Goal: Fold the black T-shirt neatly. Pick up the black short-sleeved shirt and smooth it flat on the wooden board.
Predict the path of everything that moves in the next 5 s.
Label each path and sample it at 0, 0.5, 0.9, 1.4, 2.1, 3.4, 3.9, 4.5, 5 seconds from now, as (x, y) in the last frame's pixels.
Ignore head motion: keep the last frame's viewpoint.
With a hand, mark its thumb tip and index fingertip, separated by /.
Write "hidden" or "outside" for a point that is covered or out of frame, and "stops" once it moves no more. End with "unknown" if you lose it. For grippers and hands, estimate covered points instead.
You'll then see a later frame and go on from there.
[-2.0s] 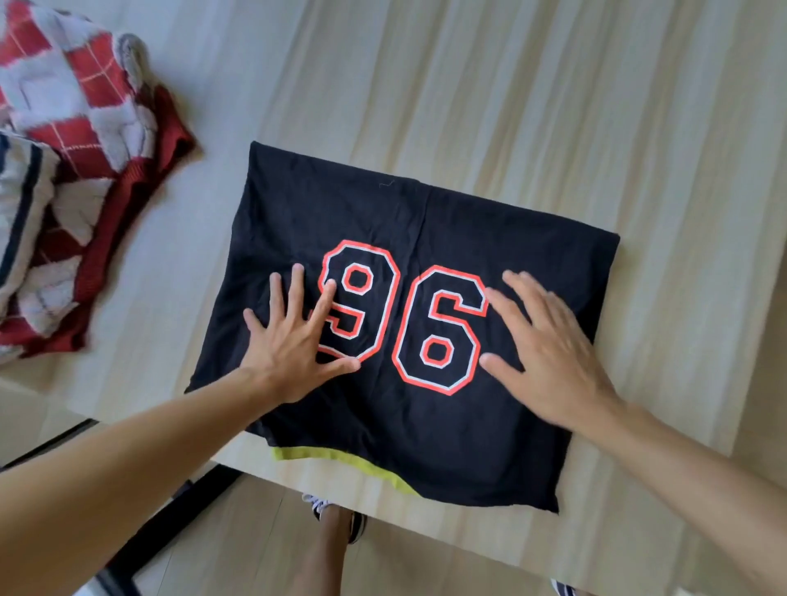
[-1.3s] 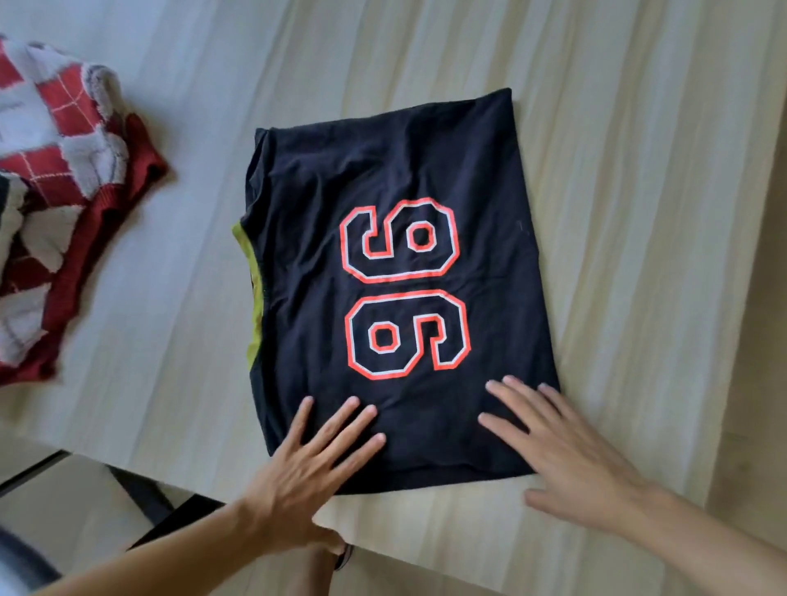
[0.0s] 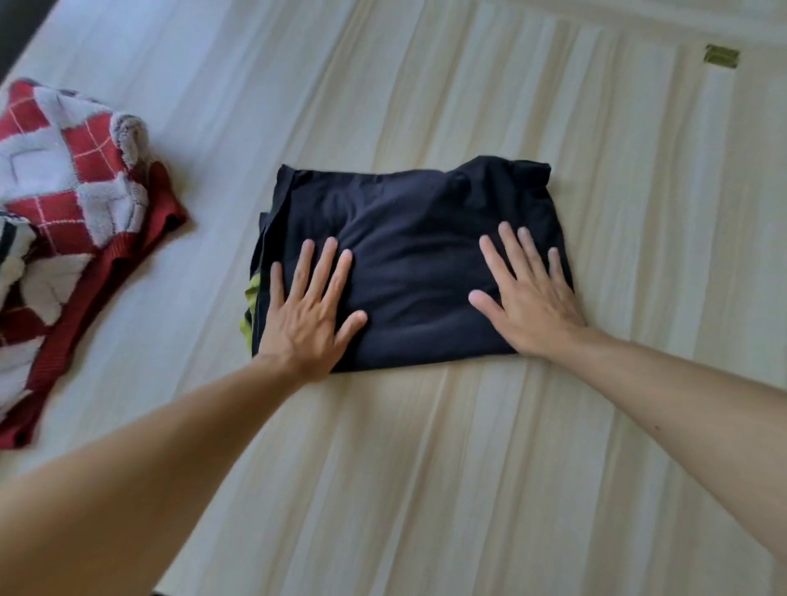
black T-shirt with number 96: (412, 268) (414, 280) (284, 232) (20, 258) (17, 300) outside stops
left hand: (366, 310)/(348, 254) (316, 270)/(281, 292) (7, 223)/outside outside outside unknown
right hand: (474, 290)/(489, 238) (478, 232)/(511, 232) (241, 118)/(245, 96) outside outside unknown

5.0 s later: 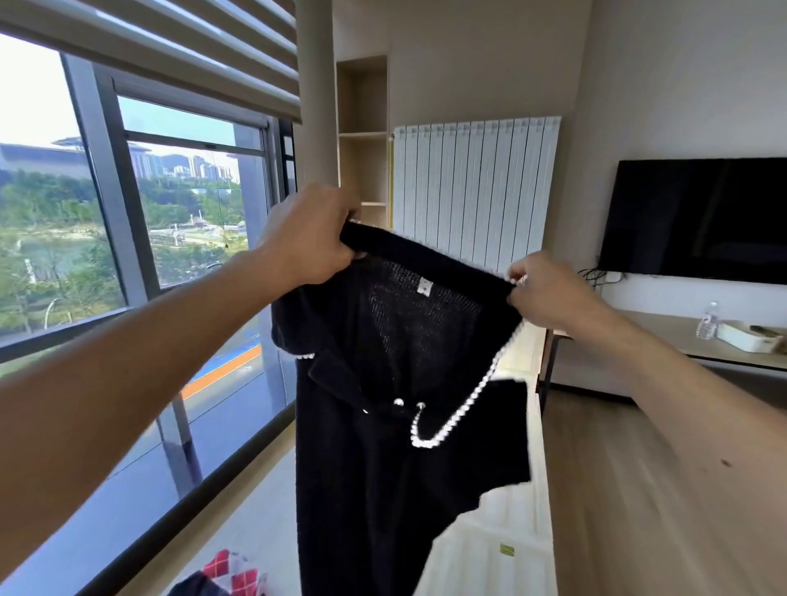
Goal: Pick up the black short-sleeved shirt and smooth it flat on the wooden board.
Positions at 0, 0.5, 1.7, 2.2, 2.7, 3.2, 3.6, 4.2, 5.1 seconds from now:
black polo shirt with white-trimmed collar: (393, 418) (421, 406) (413, 478) (381, 593) outside outside outside outside outside
left hand: (357, 248)/(345, 241) (318, 269)/(324, 270) (304, 324)/(326, 346) unknown
right hand: (515, 296)/(507, 295) (552, 285)/(545, 279) (524, 344)/(511, 342) (514, 560)/(473, 485) outside/(433, 547) outside outside outside outside

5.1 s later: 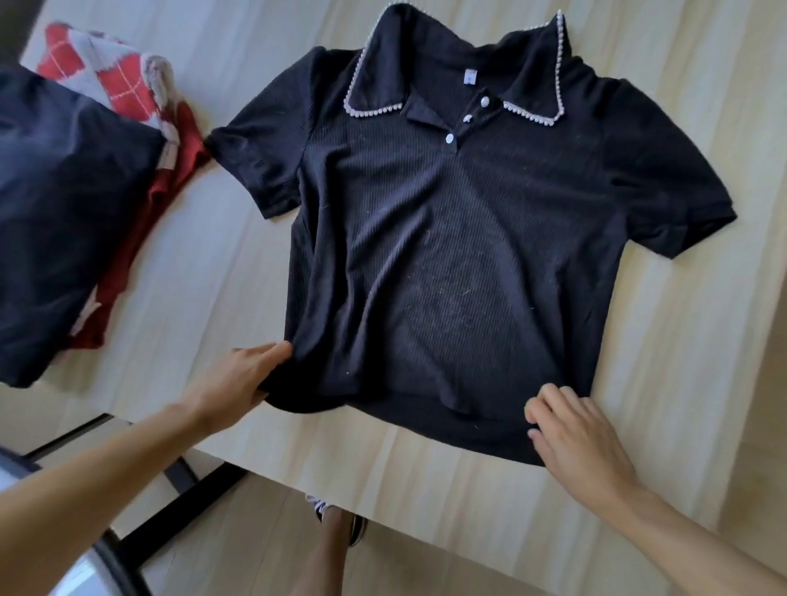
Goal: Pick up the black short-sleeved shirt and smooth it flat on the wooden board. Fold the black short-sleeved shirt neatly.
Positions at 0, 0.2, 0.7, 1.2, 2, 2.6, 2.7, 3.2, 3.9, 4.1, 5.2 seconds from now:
black polo shirt with white-trimmed collar: (449, 246) (445, 249) (443, 276) (430, 275) (432, 272) (431, 263) (432, 265) (424, 250) (446, 254) (443, 265) (439, 306)
left hand: (259, 387)/(279, 370) (211, 383)/(227, 370) (358, 322)/(354, 292) (483, 294)/(457, 234) (481, 294)/(458, 233) (262, 170)/(211, 183) (260, 175)/(220, 187) (365, 104)/(354, 69) (385, 143)/(373, 45) (393, 131)/(385, 82) (357, 298)/(358, 288)
right hand: (543, 438)/(543, 432) (586, 448)/(564, 435) (518, 345)/(520, 310) (667, 218)/(716, 216) (530, 195)/(543, 149) (430, 232)/(456, 184) (431, 237)/(457, 188) (438, 227)/(465, 169) (542, 163)/(551, 49) (546, 144)/(539, 93) (513, 357)/(513, 322)

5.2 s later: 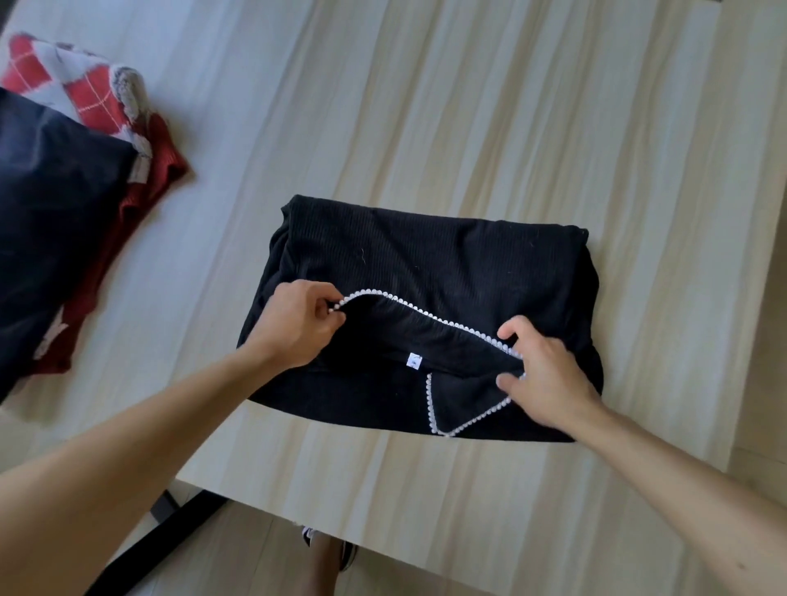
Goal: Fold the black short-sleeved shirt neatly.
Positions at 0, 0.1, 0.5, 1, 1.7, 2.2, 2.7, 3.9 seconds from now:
black polo shirt with white-trimmed collar: (424, 320) (423, 321) (424, 320) (395, 300) (398, 293) (393, 239) (394, 239) outside
left hand: (339, 313)/(340, 303) (320, 308)/(321, 314) (352, 309)/(351, 290) (406, 324)/(432, 281) (350, 422)/(387, 387) (311, 203)/(322, 209) (375, 253)/(353, 196) outside
right hand: (501, 369)/(500, 334) (514, 337)/(507, 311) (535, 315)/(568, 278) (530, 357)/(542, 297) (511, 385)/(485, 380) (479, 185)/(476, 172) (430, 257)/(453, 203) outside

